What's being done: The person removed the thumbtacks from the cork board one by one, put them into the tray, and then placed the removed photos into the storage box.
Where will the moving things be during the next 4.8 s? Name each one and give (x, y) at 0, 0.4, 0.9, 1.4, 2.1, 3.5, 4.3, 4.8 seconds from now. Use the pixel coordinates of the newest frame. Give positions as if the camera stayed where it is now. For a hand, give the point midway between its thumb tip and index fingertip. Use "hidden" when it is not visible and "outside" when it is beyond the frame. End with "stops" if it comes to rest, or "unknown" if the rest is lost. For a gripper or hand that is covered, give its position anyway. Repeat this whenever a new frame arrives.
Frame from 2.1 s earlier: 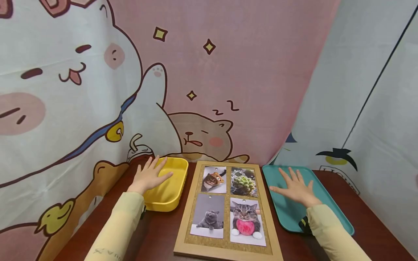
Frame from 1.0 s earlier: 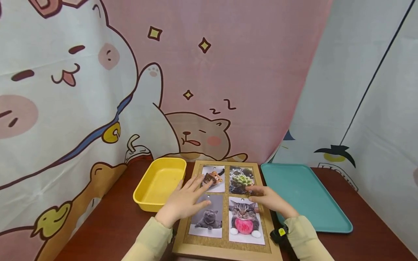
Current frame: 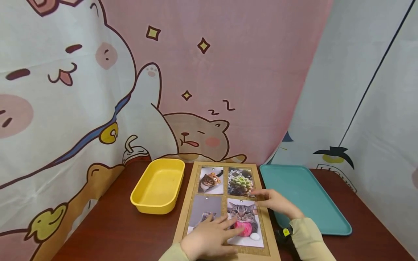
left hand: (248, 242) (249, 248) stops
right hand: (257, 198) (257, 199) (255, 200) (251, 202) (247, 201) stops

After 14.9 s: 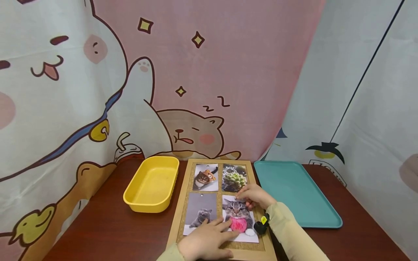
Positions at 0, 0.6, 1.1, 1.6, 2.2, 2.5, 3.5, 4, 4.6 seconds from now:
small silver thumbtack: (236, 196) (236, 195) (237, 195) (237, 194) (239, 190) (245, 181) (260, 174) (264, 175) (264, 178)
right hand: (241, 198) (241, 195) (241, 194) (242, 194) (245, 188) (250, 182) (265, 173) (269, 174) (269, 177)

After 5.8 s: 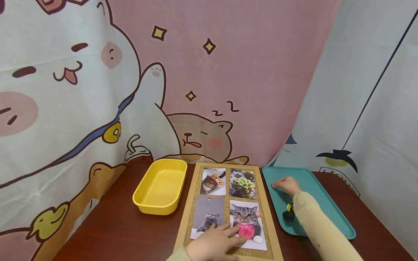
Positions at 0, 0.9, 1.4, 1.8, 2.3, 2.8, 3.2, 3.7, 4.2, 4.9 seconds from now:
right hand: (279, 187) (262, 192) (263, 199) (263, 201) (262, 202) (262, 200) (261, 197) (259, 206) (259, 214) (265, 218)

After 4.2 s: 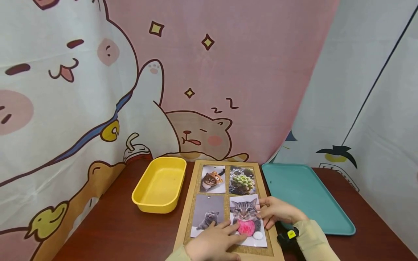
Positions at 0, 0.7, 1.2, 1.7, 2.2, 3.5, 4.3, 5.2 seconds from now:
left hand: (251, 249) (251, 249) (251, 249) (249, 248) (223, 209) (136, 177) (142, 187) (144, 188)

